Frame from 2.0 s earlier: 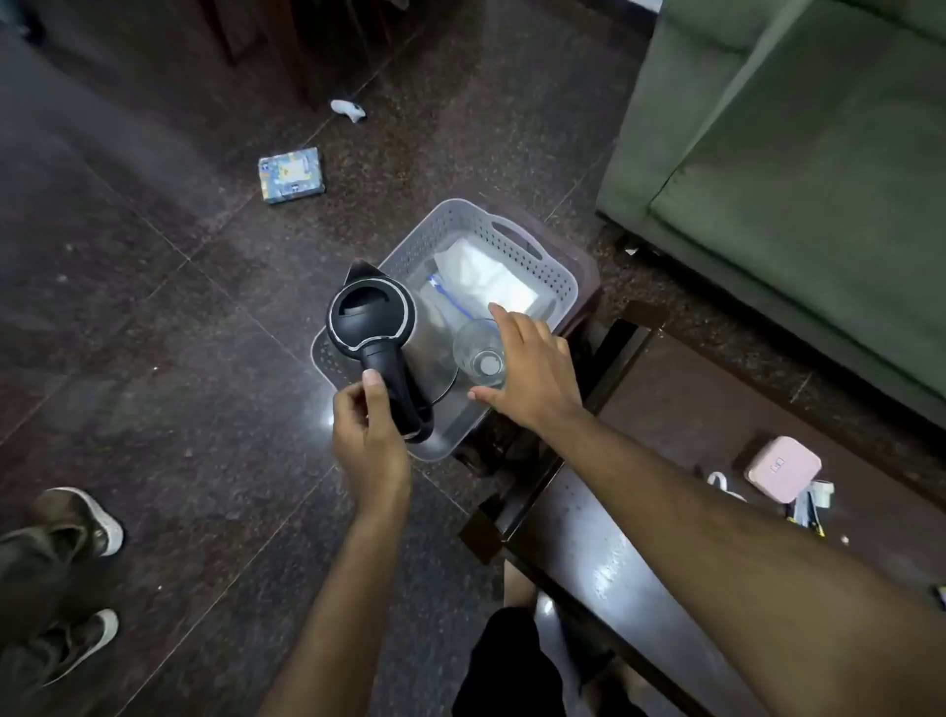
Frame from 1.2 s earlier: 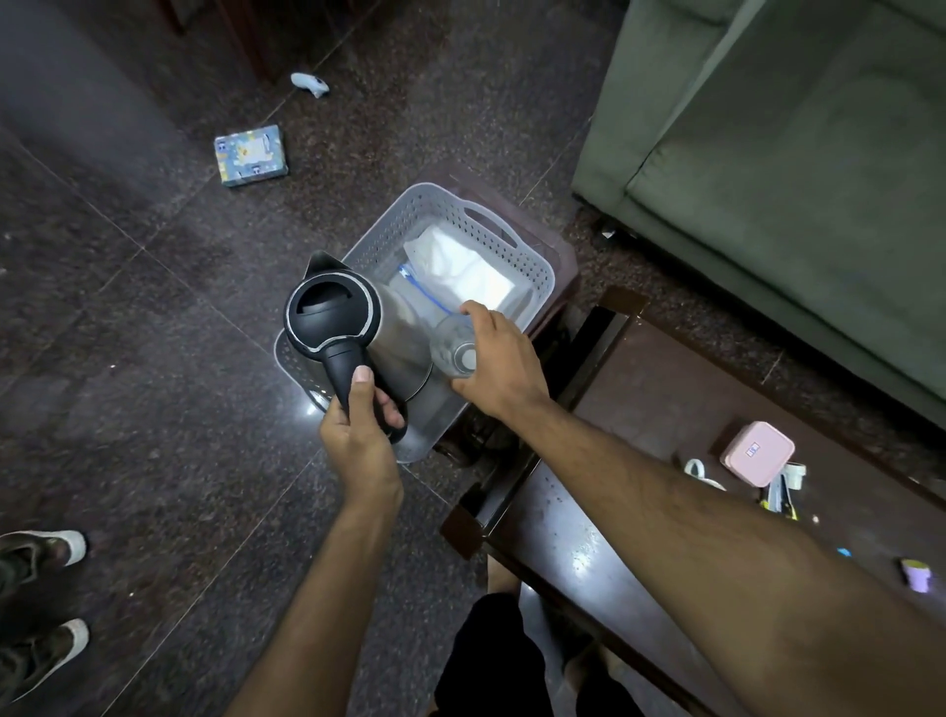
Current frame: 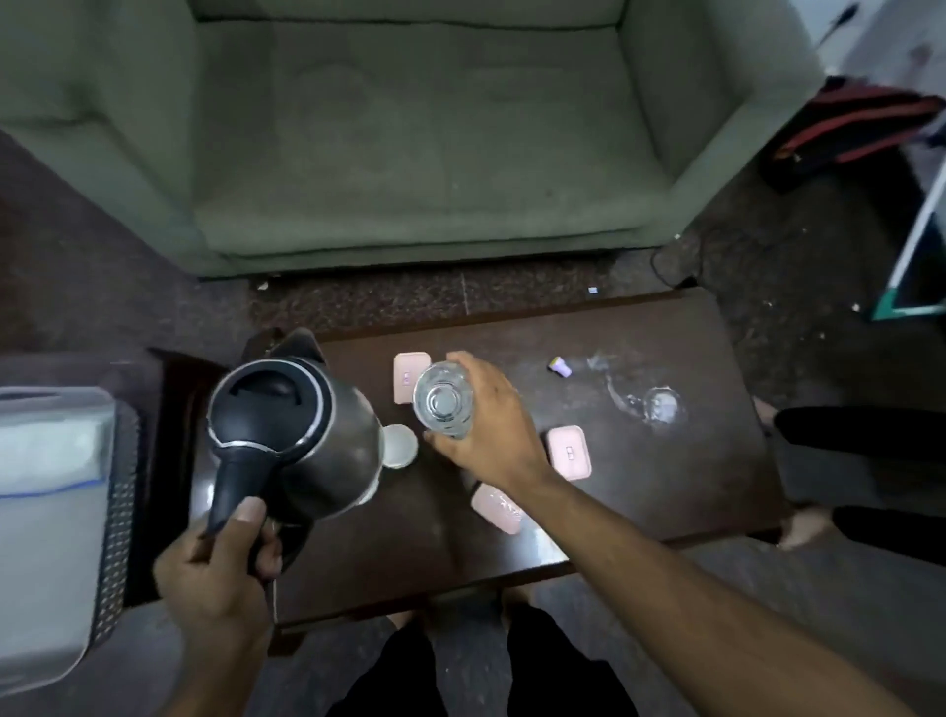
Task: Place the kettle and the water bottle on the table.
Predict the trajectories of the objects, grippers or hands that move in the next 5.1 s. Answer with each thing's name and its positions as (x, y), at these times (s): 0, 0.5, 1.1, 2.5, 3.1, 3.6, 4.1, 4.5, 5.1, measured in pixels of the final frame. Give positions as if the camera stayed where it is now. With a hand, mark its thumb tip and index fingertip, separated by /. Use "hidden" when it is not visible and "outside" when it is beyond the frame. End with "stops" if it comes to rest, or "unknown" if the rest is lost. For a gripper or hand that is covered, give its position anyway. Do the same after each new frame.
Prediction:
steel kettle with black lid and handle: (293, 439) (515, 462) (545, 459) (636, 454) (606, 445) (604, 447) (603, 454) (596, 457) (595, 453)
clear water bottle: (443, 399) (582, 392) stops
left hand: (251, 502)/(274, 529) (486, 531)/(478, 559) (511, 510)/(526, 523) (626, 439)/(606, 478) (630, 414)/(603, 450) (624, 402)/(600, 436) stops
right hand: (428, 436)/(453, 358) (565, 420)/(593, 366) (560, 420)/(583, 370) (614, 564)/(620, 530) (623, 449)/(618, 427) (628, 446)/(611, 433) (628, 453)/(608, 443) (623, 456)/(598, 448) (621, 454)/(596, 447)

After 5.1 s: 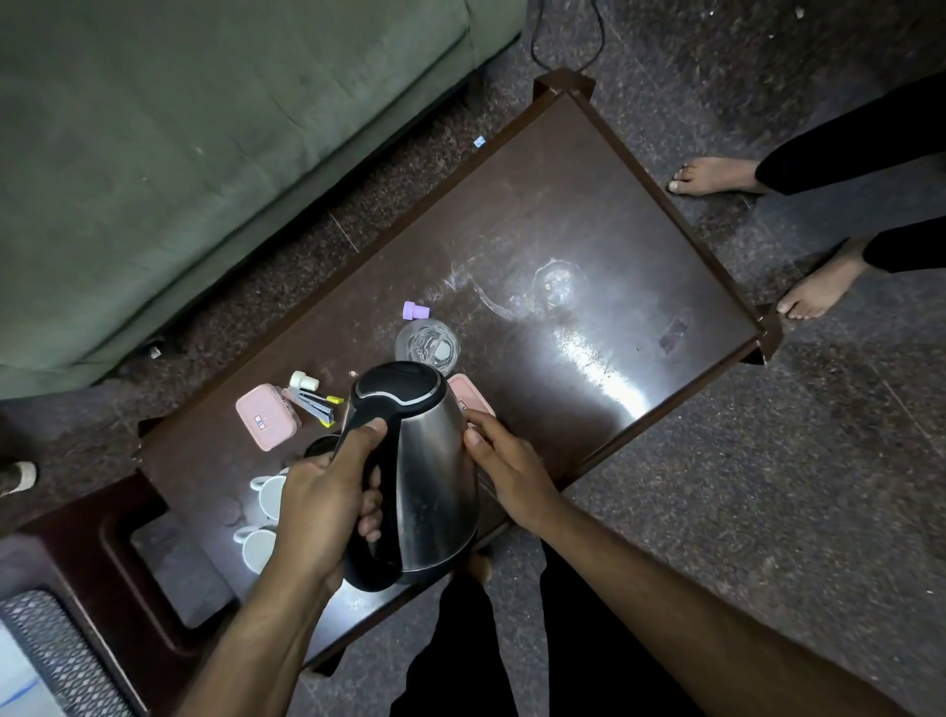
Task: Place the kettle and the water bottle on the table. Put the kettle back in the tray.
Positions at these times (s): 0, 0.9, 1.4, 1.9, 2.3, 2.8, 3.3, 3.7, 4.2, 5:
steel kettle with black lid and handle: (409, 466) (405, 469) (405, 470) (406, 476) (407, 477) (406, 475) (408, 476) (409, 472) (406, 490) (180, 672)
left hand: (384, 420)/(375, 478) (376, 426)/(369, 481) (375, 427)/(369, 485) (373, 432)/(369, 485) (371, 428)/(370, 480) (372, 419)/(365, 482) (372, 421)/(362, 481) (375, 425)/(364, 487) (347, 490)/(345, 549) outside
right hand: (466, 427)/(456, 415) (460, 427)/(449, 418) (459, 428)/(449, 415) (458, 430)/(448, 418) (459, 432)/(453, 421) (460, 435)/(453, 424) (461, 433)/(452, 424) (459, 432)/(453, 421) (449, 461)/(444, 430) (151, 663)/(156, 609)

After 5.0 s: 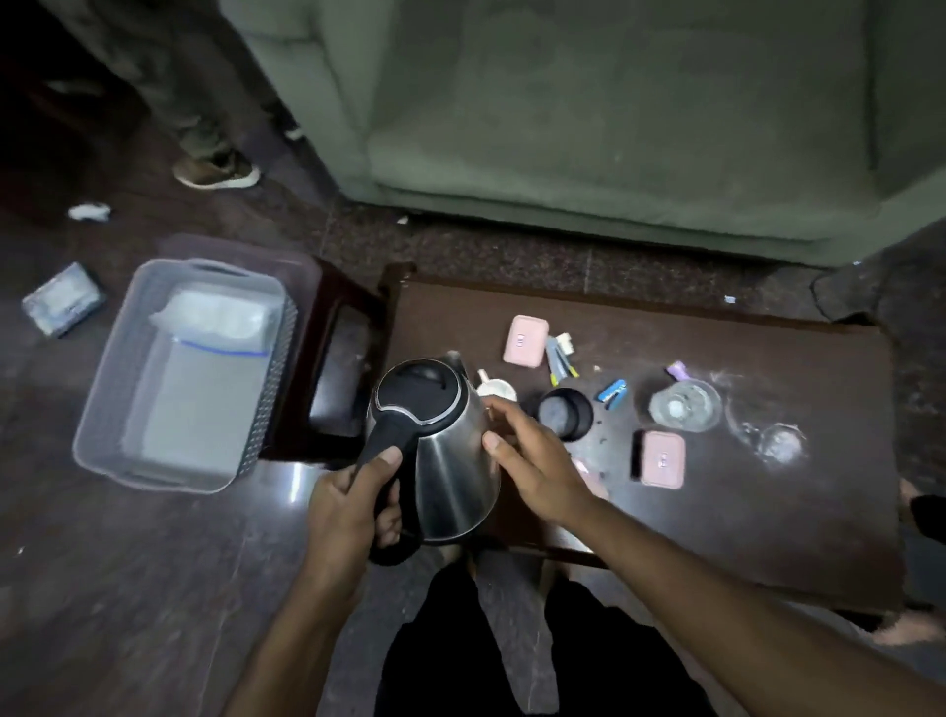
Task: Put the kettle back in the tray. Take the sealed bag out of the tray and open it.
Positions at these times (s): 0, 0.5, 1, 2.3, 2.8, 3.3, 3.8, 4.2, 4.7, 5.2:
steel kettle with black lid and handle: (433, 449) (252, 422) (151, 414) (182, 418) (163, 419) (156, 432) stops
clear bag with blue zipper: (217, 321) (217, 321) (217, 321) (192, 328) (195, 322) (226, 318) (416, 343) (502, 386) (543, 420) (541, 389)
white filter paper: (217, 315) (217, 315) (217, 315) (195, 321) (196, 308) (211, 294) (412, 308) (533, 378) hidden hidden
left hand: (398, 456)/(396, 500) (117, 471)/(153, 508) (16, 462)/(72, 496) (116, 457)/(157, 481) (100, 465)/(97, 476) (156, 392)/(143, 395) (365, 345)/(369, 343) (424, 353)/(432, 352) (508, 397)/(500, 388) (545, 410)/(539, 403)
right hand: (485, 432)/(481, 401) (231, 385)/(223, 357) (100, 369)/(75, 348) (196, 356)/(187, 321) (211, 328)/(200, 306) (228, 336)/(209, 314) (434, 367)/(426, 339) (569, 399)/(561, 383) (613, 386)/(602, 371) (583, 447)/(542, 442)

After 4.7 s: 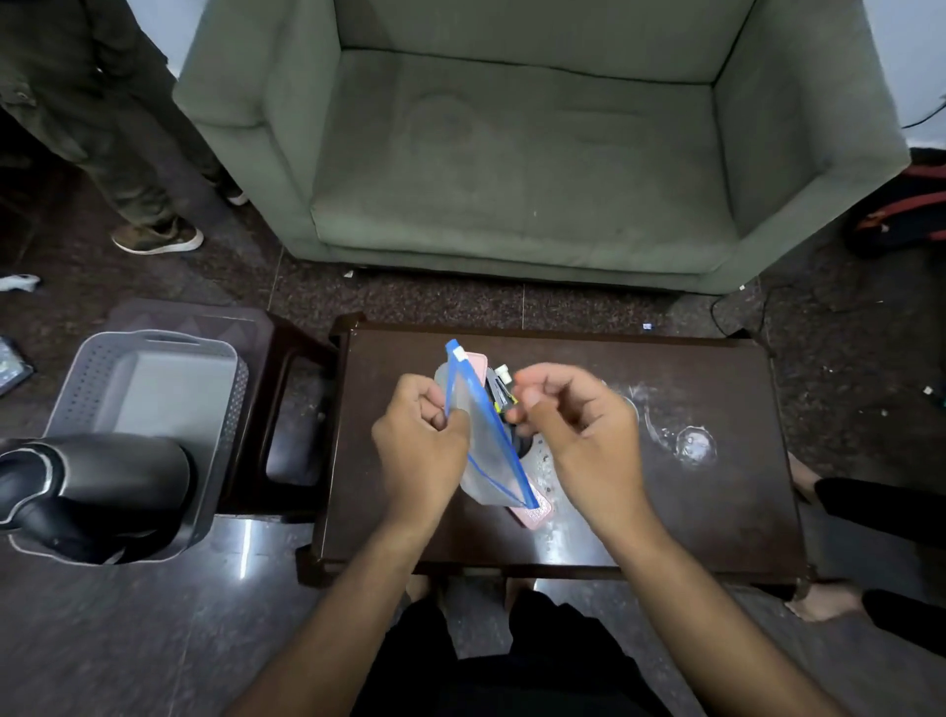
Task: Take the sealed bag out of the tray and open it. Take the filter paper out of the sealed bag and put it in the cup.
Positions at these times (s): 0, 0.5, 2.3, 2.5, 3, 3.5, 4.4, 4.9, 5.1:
clear bag with blue zipper: (482, 432) (480, 407) (509, 442) (472, 439) (445, 483) (463, 521) stops
white filter paper: hidden hidden (478, 428) (512, 435) (578, 440) (546, 444) (511, 447) (515, 457) (518, 453)
left hand: (451, 415)/(443, 407) (483, 423)/(476, 416) (428, 420)/(430, 427) (392, 423)/(386, 421) (380, 467)/(377, 439) (409, 531)/(409, 524) (517, 442)/(513, 410) (513, 437)/(509, 429) (500, 450)/(501, 438)
right hand: (527, 394)/(516, 382) (516, 450)/(483, 451) (504, 443)/(503, 432) (539, 450)/(531, 418) (606, 439)/(600, 415) (568, 445)/(563, 425) (522, 437)/(515, 423) (528, 454)/(525, 436) (538, 449)/(532, 436)

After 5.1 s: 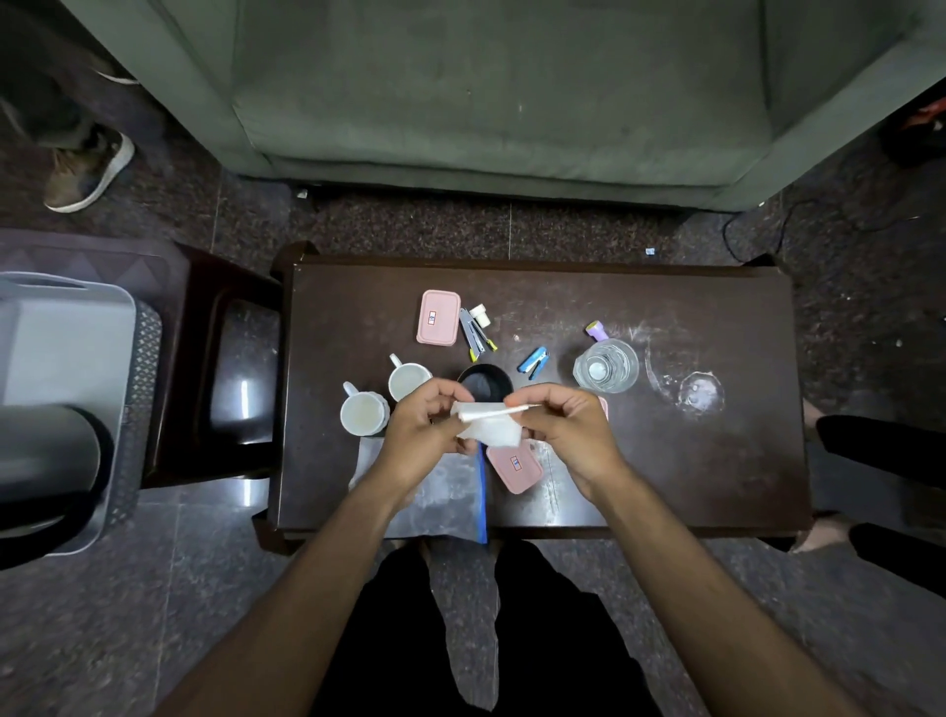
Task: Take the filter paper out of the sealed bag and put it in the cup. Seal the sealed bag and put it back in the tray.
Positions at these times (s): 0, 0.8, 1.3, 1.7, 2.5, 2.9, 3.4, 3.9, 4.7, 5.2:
clear bag with blue zipper: (438, 498) (438, 498) (438, 498) (420, 486) (426, 512) (427, 485) (464, 378) (447, 327) (444, 300) (443, 346)
white filter paper: (489, 423) (476, 393) (470, 393) (482, 385) stops
left hand: (469, 419)/(469, 405) (434, 447)/(442, 443) (389, 468)/(392, 463) (354, 483)/(341, 481) (397, 498)/(385, 466) (416, 464)/(414, 415) (401, 376)/(391, 350) (399, 324)/(398, 303) (368, 304)/(365, 245) (371, 343)/(371, 328)
right hand: (514, 418)/(507, 403) (483, 396)/(488, 386) (469, 398)/(473, 377) (478, 421)/(480, 401) (469, 451)/(465, 413) (461, 441)/(461, 419) (538, 292)/(527, 294) (520, 323)/(515, 291) (538, 309)/(539, 262) (529, 336)/(541, 320)

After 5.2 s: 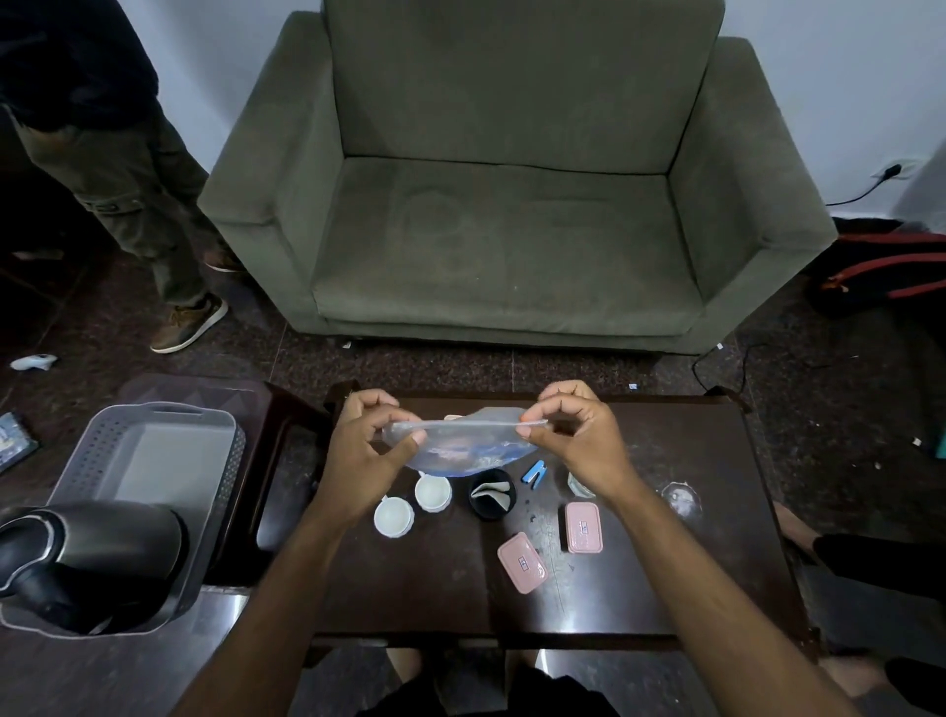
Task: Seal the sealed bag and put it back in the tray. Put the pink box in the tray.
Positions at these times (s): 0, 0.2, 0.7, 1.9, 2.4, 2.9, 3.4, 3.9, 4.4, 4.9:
clear bag with blue zipper: (464, 442) (461, 444) (386, 472) (181, 448) (165, 454) (176, 457) stops
small pink box: (582, 526) (582, 526) (582, 526) (582, 526) (582, 526) (582, 526) (582, 526) (580, 524) (582, 532) (427, 483)
small pink box: (522, 562) (522, 562) (522, 562) (522, 562) (522, 562) (522, 562) (522, 562) (526, 558) (519, 563) (422, 570)
left hand: (422, 435)/(423, 425) (408, 419)/(406, 426) (313, 448)/(301, 455) (162, 455)/(147, 462) (157, 456)/(130, 466) (217, 478)/(188, 474) (429, 523)/(429, 507) (522, 558)/(509, 568) (505, 575)/(502, 576) (402, 588)/(403, 587)
right hand: (518, 430)/(524, 418) (518, 419)/(523, 416) (427, 465)/(435, 427) (188, 460)/(199, 460) (182, 457)/(180, 449) (376, 479)/(369, 478) (549, 538)/(561, 530) (560, 529)/(599, 515) (562, 541)/(596, 521) (411, 509)/(426, 463)

